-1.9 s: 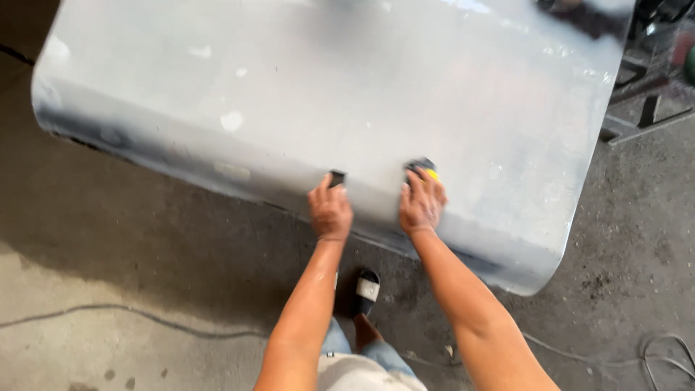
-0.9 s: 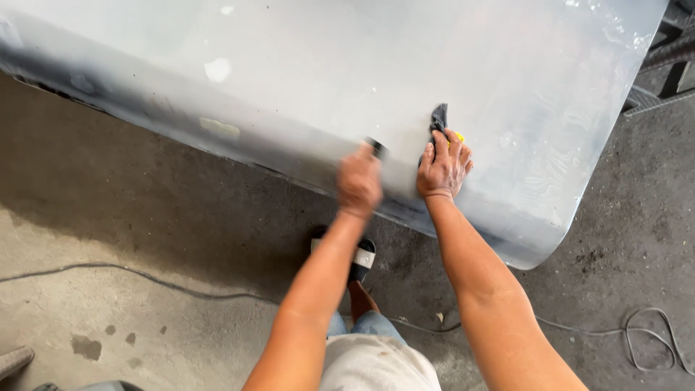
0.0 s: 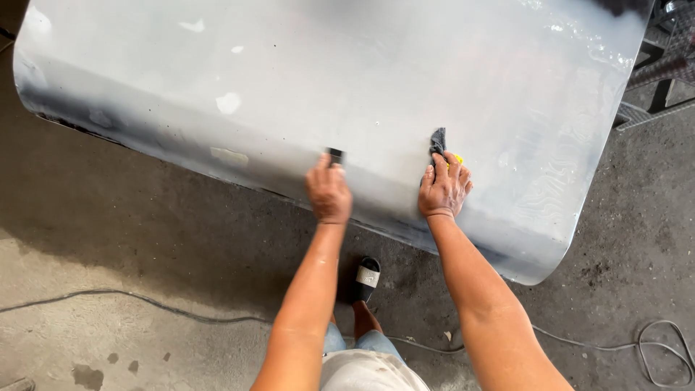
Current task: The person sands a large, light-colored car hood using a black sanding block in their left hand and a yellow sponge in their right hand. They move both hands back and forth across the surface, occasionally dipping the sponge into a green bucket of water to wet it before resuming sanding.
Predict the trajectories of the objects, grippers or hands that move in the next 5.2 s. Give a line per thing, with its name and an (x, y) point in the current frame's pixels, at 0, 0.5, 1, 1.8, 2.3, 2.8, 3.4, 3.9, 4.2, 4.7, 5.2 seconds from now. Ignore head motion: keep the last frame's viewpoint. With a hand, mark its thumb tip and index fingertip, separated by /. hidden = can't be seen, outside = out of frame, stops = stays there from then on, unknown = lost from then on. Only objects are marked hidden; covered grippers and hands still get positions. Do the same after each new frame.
black sanding block: (335, 157) (344, 157) (366, 152) (338, 142) (329, 137) (338, 142) (403, 171) (416, 179) (326, 139) (330, 139) (337, 139)
left hand: (337, 169)/(338, 169) (343, 168)/(344, 174) (366, 163)/(366, 164) (340, 154)/(339, 152) (334, 152)/(332, 149) (343, 155)/(343, 155) (390, 171)/(388, 180) (409, 190)/(409, 190) (332, 150)/(333, 152) (332, 150)/(331, 149) (342, 152)/(342, 153)

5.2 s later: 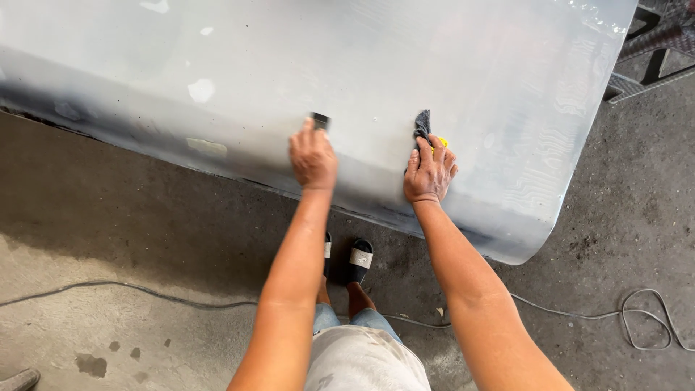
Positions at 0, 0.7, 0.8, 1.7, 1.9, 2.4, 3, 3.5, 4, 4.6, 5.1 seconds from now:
black sanding block: (319, 123) (395, 165) (378, 154) (340, 143) (382, 167) (393, 163) (336, 134) (331, 135) (322, 137) (329, 145) (315, 141)
yellow sponge with dark rag: (433, 139) (429, 140) (424, 142) (445, 185) (448, 179) (454, 176) (446, 168) stops
left hand: (324, 136)/(324, 137) (387, 178)/(386, 175) (365, 168)/(367, 166) (336, 155)/(335, 159) (371, 172)/(372, 173) (379, 173)/(382, 173) (331, 145)/(333, 148) (325, 145)/(327, 147) (315, 147)/(316, 150) (322, 153)/(327, 155) (320, 156)/(325, 141)
right hand: (414, 153)/(418, 140) (411, 154)/(417, 140) (410, 155)/(421, 138) (426, 179)/(446, 172) (421, 174)/(445, 167) (426, 171)/(449, 164) (415, 170)/(435, 158) stops

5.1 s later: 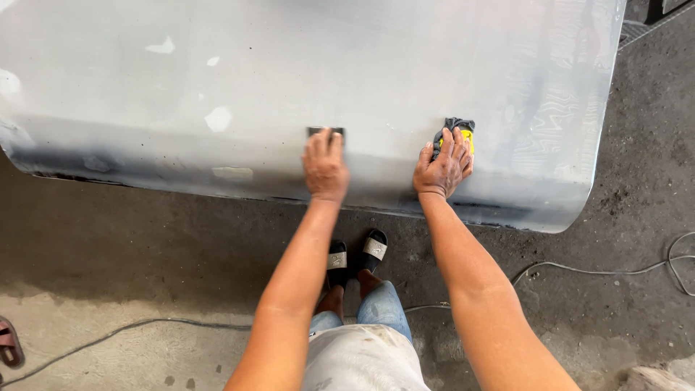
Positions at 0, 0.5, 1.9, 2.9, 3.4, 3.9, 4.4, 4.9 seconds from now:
black sanding block: (326, 136) (334, 142) (371, 148) (367, 135) (260, 135) (202, 141) (184, 144) (304, 143)
yellow sponge with dark rag: (456, 138) (455, 137) (454, 138) (451, 140) (426, 128) (265, 130) (212, 92) (401, 128)
left hand: (333, 150)/(335, 135) (361, 162)/(341, 137) (390, 178)/(372, 146) (381, 165)/(373, 133) (285, 152)/(264, 131) (231, 161)/(208, 138) (216, 163)/(191, 141) (318, 178)/(311, 143)
right hand: (429, 146)/(446, 129) (428, 146)/(444, 129) (426, 146)/(442, 130) (424, 147)/(440, 131) (403, 142)/(417, 122) (266, 160)/(257, 138) (218, 125)/(206, 98) (378, 136)/(392, 119)

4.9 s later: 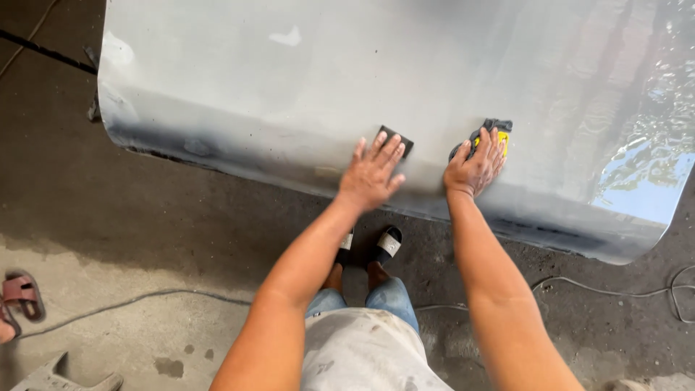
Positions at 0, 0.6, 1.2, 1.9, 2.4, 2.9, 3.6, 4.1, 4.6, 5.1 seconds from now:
black sanding block: (393, 142) (304, 116) (306, 119) (383, 140) (372, 133) (366, 126) (332, 100) (346, 96) (364, 93) (386, 99)
yellow sponge with dark rag: (491, 140) (488, 139) (485, 141) (475, 140) (475, 143) stops
left hand: (402, 178)/(399, 143) (332, 140)/(310, 110) (344, 139)/(314, 112) (398, 178)/(390, 140) (387, 170)/(378, 131) (384, 160)/(373, 123) (367, 126)/(341, 96) (381, 125)/(354, 92) (390, 127)/(376, 91) (400, 130)/(396, 97)
right hand: (465, 145)/(482, 130) (466, 142)/(482, 127) (456, 145)/(478, 131) (447, 147)/(467, 132) (445, 147)/(466, 131) (446, 149)/(466, 134) stops

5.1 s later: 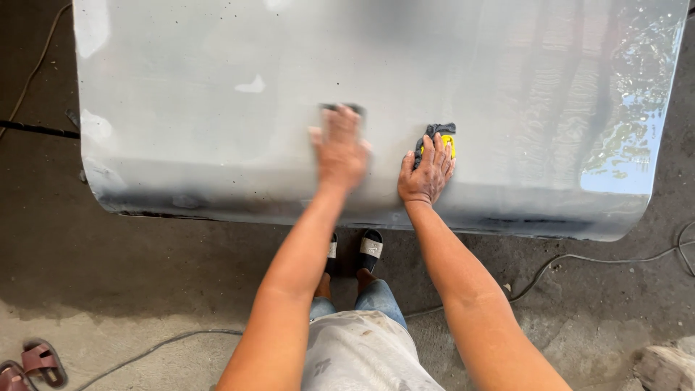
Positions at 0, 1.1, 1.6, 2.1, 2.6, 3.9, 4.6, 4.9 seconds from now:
black sanding block: (341, 114) (385, 164) (372, 166) (366, 167) (366, 170) (338, 145) (281, 164) (259, 165)
yellow sponge with dark rag: (438, 143) (438, 141) (440, 143) (440, 143) (440, 143) (442, 143) (317, 80) (335, 170)
left hand: (360, 140)/(350, 110) (395, 195)/(391, 162) (381, 197)/(373, 164) (381, 200)/(372, 168) (382, 202)/(371, 169) (364, 174)/(349, 143) (312, 183)/(289, 159) (295, 182)/(268, 162)
right hand: (410, 154)/(426, 136) (410, 151)/(425, 133) (413, 152)/(428, 136) (412, 154)/(427, 138) (412, 153)/(428, 137) (417, 153)/(430, 137) (307, 110)/(299, 80) (344, 201)/(325, 180)

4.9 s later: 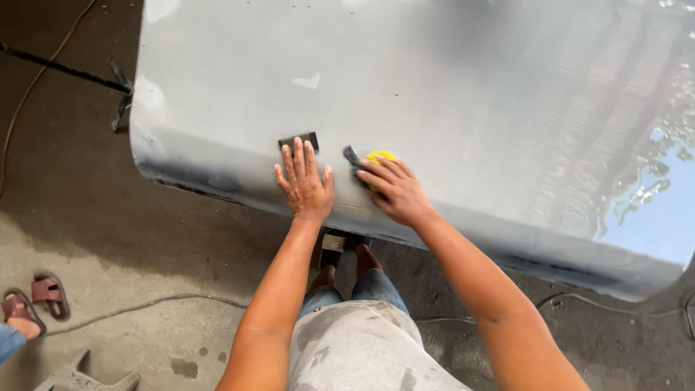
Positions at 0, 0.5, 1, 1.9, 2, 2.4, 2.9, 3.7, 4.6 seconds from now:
black sanding block: (299, 143) (339, 100) (347, 95) (354, 81) (407, 102) (378, 82) (382, 84) (363, 119) (417, 173)
yellow sponge with dark rag: (372, 163) (490, 156) stops
left hand: (329, 167)/(308, 142) (382, 133)/(361, 100) (384, 120)/(355, 93) (391, 110)/(372, 78) (424, 134)/(418, 99) (409, 112)/(389, 79) (408, 116)/(393, 82) (382, 148)/(371, 115) (425, 211)/(422, 177)
right hand: (374, 196)/(360, 172) (466, 164)/(485, 146) (465, 163)/(484, 145) (467, 163)/(485, 145) (467, 162)/(485, 144) stops

